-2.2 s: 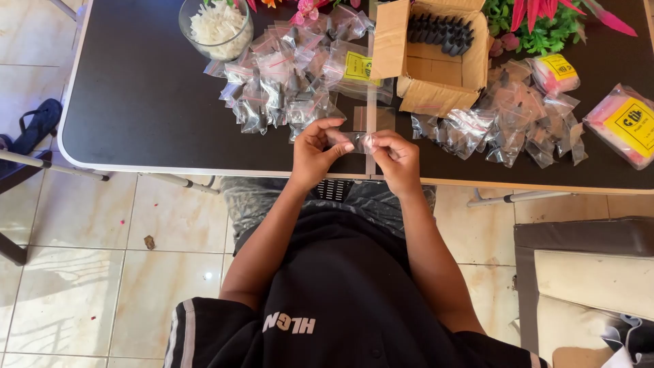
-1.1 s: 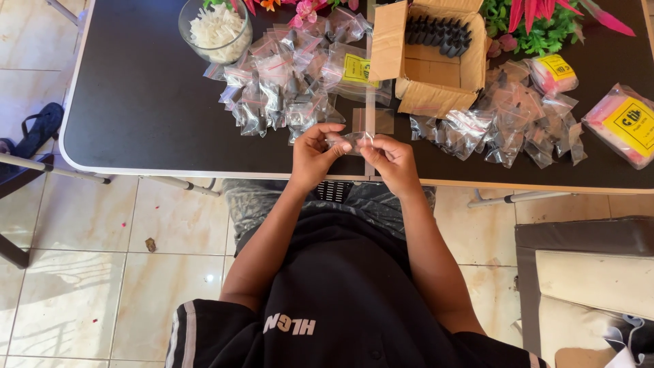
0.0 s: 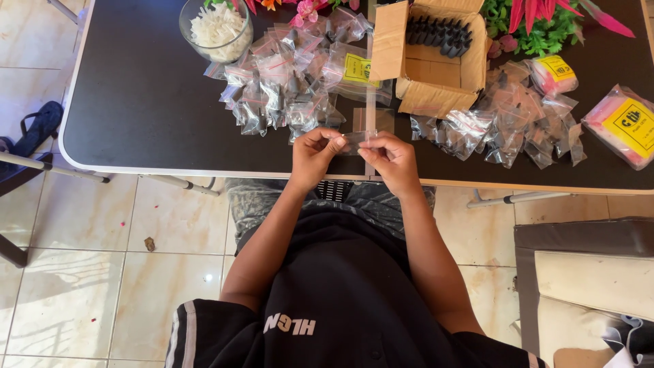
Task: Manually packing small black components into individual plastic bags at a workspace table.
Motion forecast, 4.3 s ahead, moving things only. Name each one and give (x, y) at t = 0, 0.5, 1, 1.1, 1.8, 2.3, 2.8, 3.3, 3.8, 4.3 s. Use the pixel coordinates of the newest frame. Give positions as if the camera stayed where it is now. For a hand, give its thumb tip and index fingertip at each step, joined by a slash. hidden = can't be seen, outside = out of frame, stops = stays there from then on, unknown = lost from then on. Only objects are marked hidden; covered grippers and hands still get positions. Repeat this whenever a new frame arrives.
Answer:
small clear zip bag: (354, 142) (354, 140) (361, 136) (360, 136) (355, 146) (350, 145) (355, 118) (357, 117) (361, 122) (362, 126)
small black cone-shaped component: hidden hidden hidden hidden hidden hidden (448, 50) (448, 51) (391, 103) (385, 126)
left hand: (345, 139)/(343, 136) (343, 136)/(342, 130) (355, 150)/(341, 117) (354, 149)/(341, 117) (369, 164)/(362, 131) (363, 155)/(356, 132) (374, 127)/(363, 103) (373, 129)/(362, 106) (376, 136)/(366, 105) (376, 141)/(367, 112)
right hand: (359, 151)/(360, 145) (360, 148)/(362, 146) (366, 142)/(369, 140) (366, 142)/(369, 140) (357, 148)/(357, 154) (357, 149)/(357, 149) (452, 44)/(458, 42) (458, 51)/(458, 51) (412, 110)/(410, 113) (404, 124)/(401, 127)

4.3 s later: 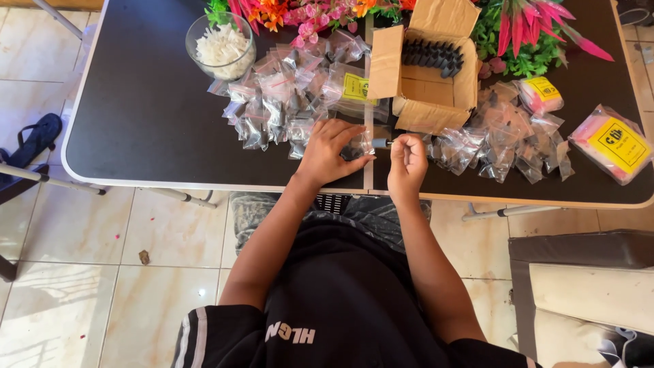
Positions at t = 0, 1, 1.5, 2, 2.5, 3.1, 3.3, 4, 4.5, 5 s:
small black cone-shaped component: (381, 143) (362, 149) (353, 155) (353, 148) (352, 148) (343, 153) (342, 154) (336, 146) (335, 148) (330, 143)
left hand: (373, 157)/(364, 130) (372, 158)/(365, 138) (370, 159)/(366, 140) (369, 161)/(370, 127) (365, 155)/(371, 126) (368, 152)/(369, 151) (367, 150)/(367, 153) (358, 137)/(358, 147) (361, 143)/(360, 149) (354, 138)/(353, 144)
right hand: (400, 141)/(396, 144) (376, 142)/(375, 144) (365, 151)/(361, 153) (383, 143)/(378, 144) (369, 148)/(377, 134) (368, 151)/(373, 141) (366, 151)/(368, 144) (364, 155)/(368, 154) (361, 154)/(361, 154) (362, 154)/(362, 155)

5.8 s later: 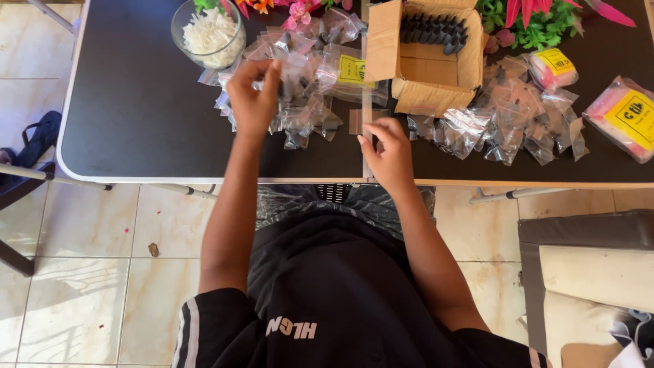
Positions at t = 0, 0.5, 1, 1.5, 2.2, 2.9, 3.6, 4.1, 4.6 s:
small clear zip bag: (366, 121) (365, 126) (360, 135) (356, 135) (366, 126) (361, 125) (352, 140) (354, 146) (352, 133)
left hand: (276, 63)/(279, 70) (288, 66)/(277, 56) (359, 139)/(358, 134) (350, 133)/(344, 126) (351, 137)/(354, 137) (358, 148)/(358, 145) (355, 152)/(358, 150) (355, 147)/(356, 147) (355, 153)/(354, 148)
right hand: (362, 137)/(362, 125) (359, 138)/(357, 138) (362, 142)/(362, 128) (366, 134)/(368, 136) (360, 141)/(369, 139) (354, 144)/(360, 153) (353, 147)/(361, 147) (358, 140)/(361, 148) (350, 144)/(355, 149)

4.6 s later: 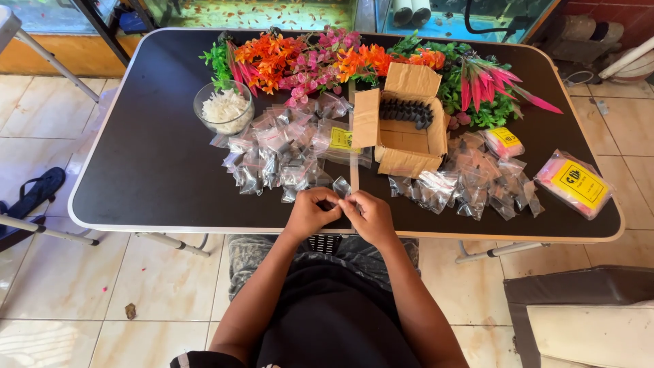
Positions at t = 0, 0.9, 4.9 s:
left hand: (345, 208)/(344, 204) (229, 274)/(220, 277) unknown
right hand: (341, 201)/(345, 205) (360, 212)/(360, 215) (353, 198)/(355, 206)

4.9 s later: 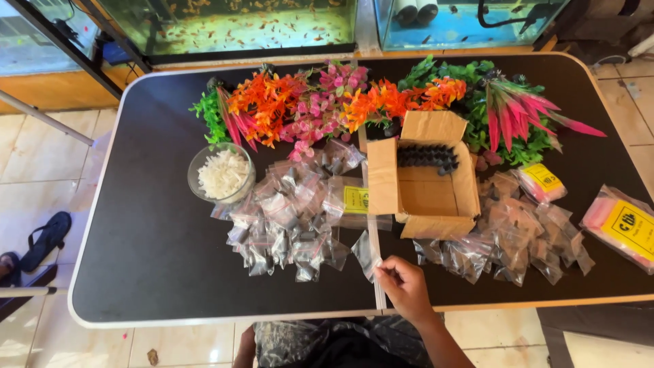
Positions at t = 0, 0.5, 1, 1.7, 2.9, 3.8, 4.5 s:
small clear zip bag: (366, 254) (369, 259) (365, 265) (369, 272) (364, 281) (362, 292) (356, 283)
right hand: (376, 270)/(379, 278) (381, 263)/(378, 271) (378, 269)/(376, 282) (366, 281)/(368, 291) (369, 288)/(376, 297) (375, 288)/(378, 286) (376, 285)/(377, 282)

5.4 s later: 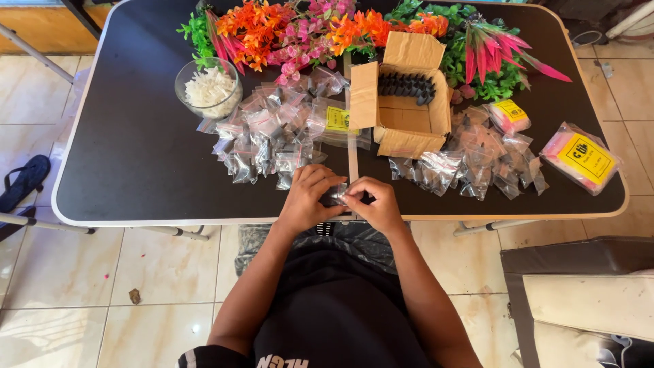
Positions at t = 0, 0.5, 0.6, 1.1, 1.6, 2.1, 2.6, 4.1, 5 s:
small black cone-shaped component: hidden hidden hidden hidden (421, 98) (423, 102) (351, 181) (333, 201) (333, 201)
left hand: (347, 207)/(345, 181) (347, 206)/(346, 182) (347, 206)/(346, 182) (349, 202)/(344, 179) (350, 204)/(342, 174) (349, 202)/(340, 173) (350, 200)/(340, 174) (337, 190)/(337, 182) (336, 185)/(337, 185)
right hand: (343, 197)/(348, 196) (345, 197)/(341, 192) (347, 198)/(341, 191) (357, 188)/(354, 183) (429, 98)/(431, 88) (429, 99)/(432, 100) (359, 179)/(364, 180) (337, 192)/(339, 187) (346, 186)/(343, 187)

